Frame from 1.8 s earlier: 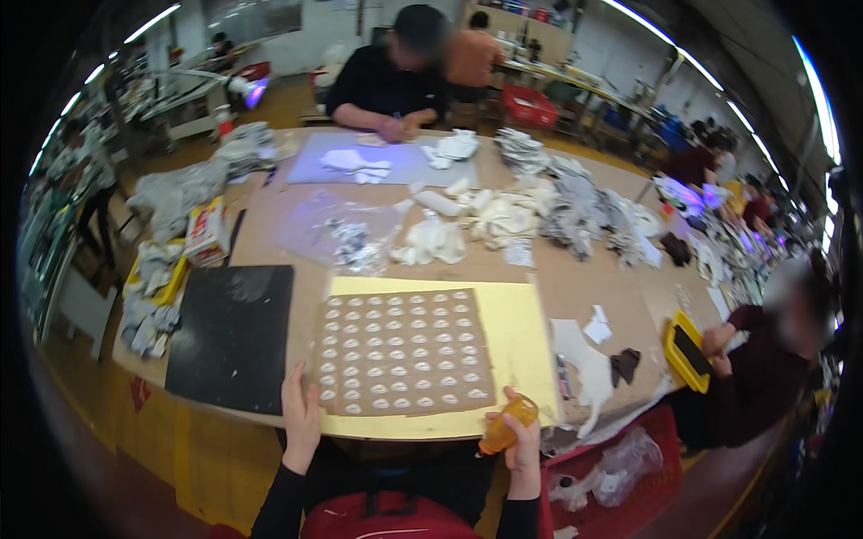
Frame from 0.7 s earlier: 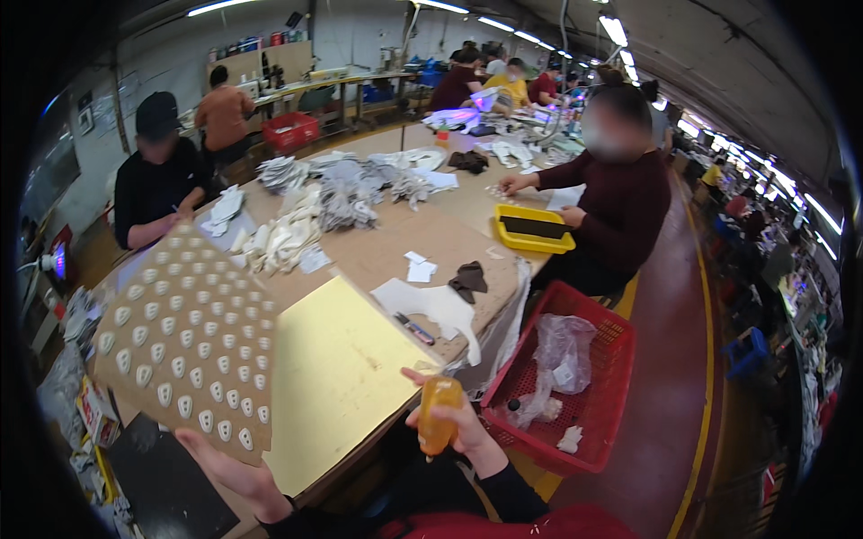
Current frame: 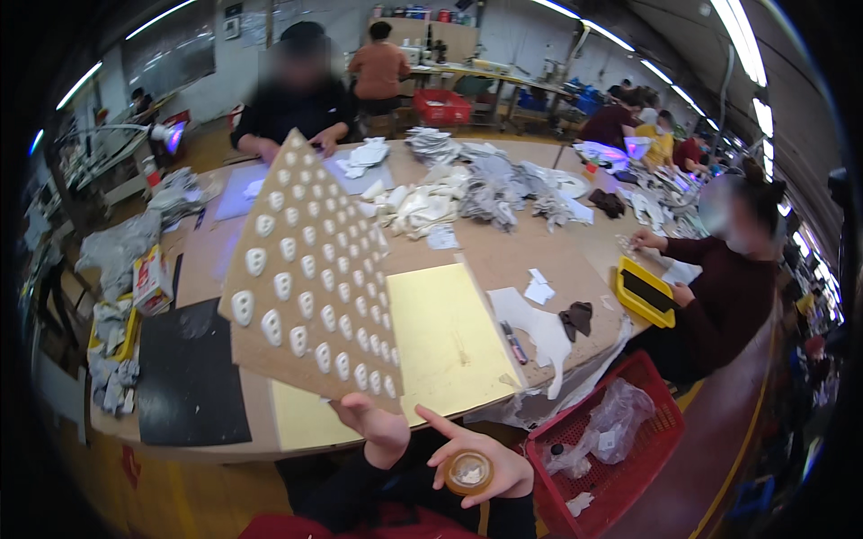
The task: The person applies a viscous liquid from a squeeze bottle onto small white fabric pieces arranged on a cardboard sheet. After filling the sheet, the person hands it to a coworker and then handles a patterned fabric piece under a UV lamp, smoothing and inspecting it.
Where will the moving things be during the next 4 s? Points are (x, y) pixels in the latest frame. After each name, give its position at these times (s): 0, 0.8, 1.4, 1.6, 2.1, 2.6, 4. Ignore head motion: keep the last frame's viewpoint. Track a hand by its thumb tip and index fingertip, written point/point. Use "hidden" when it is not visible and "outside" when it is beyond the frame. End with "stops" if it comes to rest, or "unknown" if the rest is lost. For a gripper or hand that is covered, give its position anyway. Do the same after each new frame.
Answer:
brown cardboard sheet with white pieces: (310, 280) (397, 265) (381, 363) (372, 371) (390, 376) (392, 375) hidden
orange squeeze bottle: (468, 472) (525, 460) (610, 450) (604, 441) (572, 419) (541, 387) (549, 386)
left hand: (336, 402)/(313, 367) (366, 377)/(359, 340) (273, 388)/(305, 370) (269, 389)/(296, 374) (290, 369)/(315, 363) (293, 385)/(312, 378) unknown
right hand: (463, 506)/(430, 465) (512, 486)/(501, 446) (612, 460)/(636, 414) (592, 443)/(634, 402) (566, 419)/(587, 393) (545, 381)/(558, 369) (563, 372)/(565, 368)

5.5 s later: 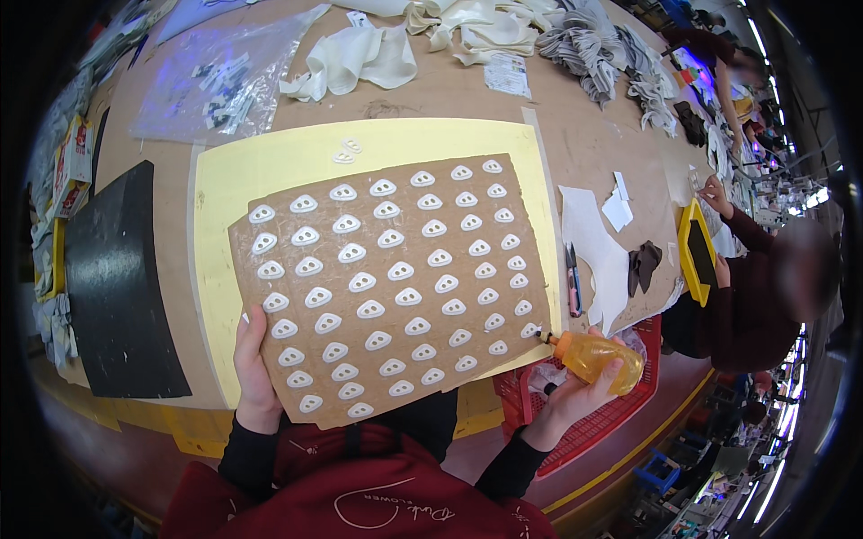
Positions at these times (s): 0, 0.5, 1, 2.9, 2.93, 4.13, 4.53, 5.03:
orange squeeze bottle: (597, 361) (598, 362) (597, 364) (621, 380) (620, 379) (593, 367) (586, 374) (577, 372)
left hand: (247, 303)/(275, 281) (252, 305)/(276, 282) (252, 304)/(276, 281) (248, 303)/(230, 258) (246, 302)/(229, 257) (246, 295)/(240, 256) unknown
right hand: (623, 360)/(620, 341) (621, 361)/(621, 343) (619, 362)/(622, 346) (658, 402)/(642, 353) (653, 401)/(639, 355) (610, 373)/(617, 352) (593, 380)/(612, 356) (572, 381)/(605, 351)

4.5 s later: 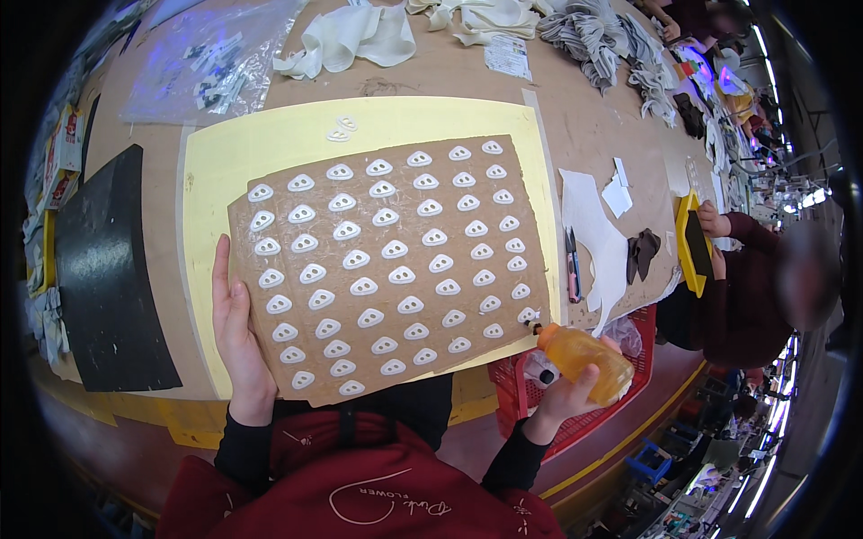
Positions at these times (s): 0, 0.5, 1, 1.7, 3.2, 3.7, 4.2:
orange squeeze bottle: (585, 361) (577, 360) (584, 332) (578, 297) (592, 306) (590, 332) (588, 333)
right hand: (593, 368)/(611, 343) (573, 369)/(605, 338) (570, 331)/(600, 303) (570, 292)/(583, 274) (573, 304)/(592, 281) (609, 336)/(607, 300) (608, 345)/(605, 314)

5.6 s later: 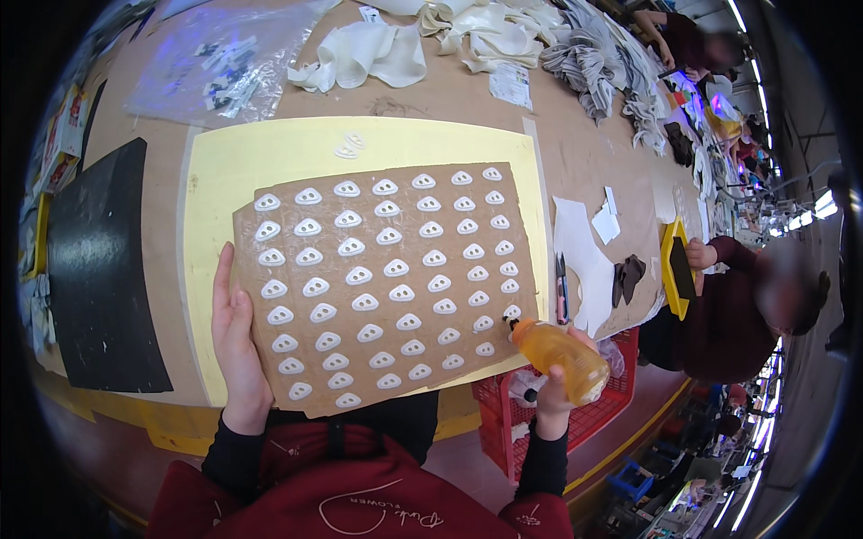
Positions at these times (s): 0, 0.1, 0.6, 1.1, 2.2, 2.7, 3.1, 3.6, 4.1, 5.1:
brown cardboard sheet with white pieces: (391, 286) (392, 285) (391, 286) hidden (394, 278) (411, 286) (411, 286) (411, 286) (411, 286) (406, 263)
orange squeeze bottle: (560, 358) (560, 356) (576, 293) (566, 289) (612, 320) (571, 453) (570, 476) (573, 476) (639, 429) (589, 323)
right hand: (546, 366)/(574, 333) (544, 360)/(572, 327) (566, 294)/(577, 273) (544, 291)/(560, 273) (643, 323)/(623, 293) (597, 465)/(580, 439) (591, 490)/(584, 464) (589, 499)/(588, 469) (648, 449)/(644, 423) (606, 312)/(599, 298)

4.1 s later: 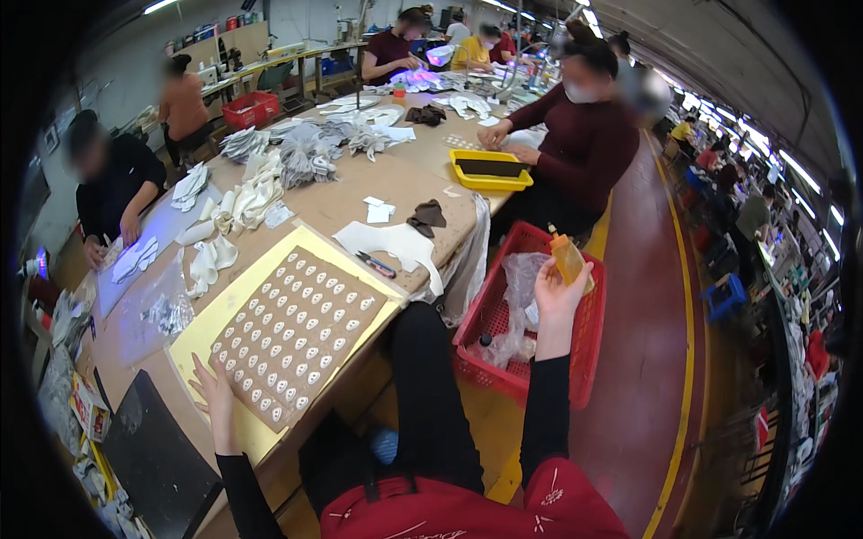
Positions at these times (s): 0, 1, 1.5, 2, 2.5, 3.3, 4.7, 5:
orange squeeze bottle: (570, 263) (400, 258) (385, 254) (387, 256) (391, 268) (402, 266) (364, 270) (357, 255)
right hand: (595, 261)/(571, 256) (395, 243)/(398, 243) (378, 246)/(383, 243) (380, 256)/(384, 246) (382, 273)/(386, 257) (396, 259)/(402, 251) (349, 280)/(360, 258) (345, 262)/(353, 246)

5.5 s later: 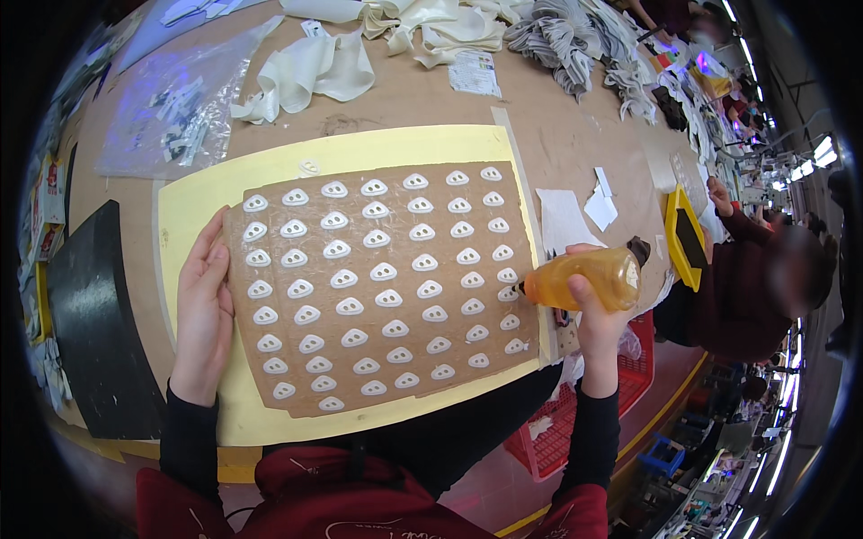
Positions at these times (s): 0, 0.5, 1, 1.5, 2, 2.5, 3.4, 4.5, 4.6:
orange squeeze bottle: (583, 280) (585, 299) (613, 293) (587, 312) (574, 317) (561, 307) (580, 273) (611, 296) (616, 294)
right hand: (566, 277)/(580, 256) (569, 297)/(583, 272) (646, 297)/(611, 259) (590, 310)/(594, 280) (567, 320)/(580, 281) (530, 309)/(557, 268) (558, 273)/(574, 247) (628, 310)/(603, 259) (644, 310)/(610, 258)

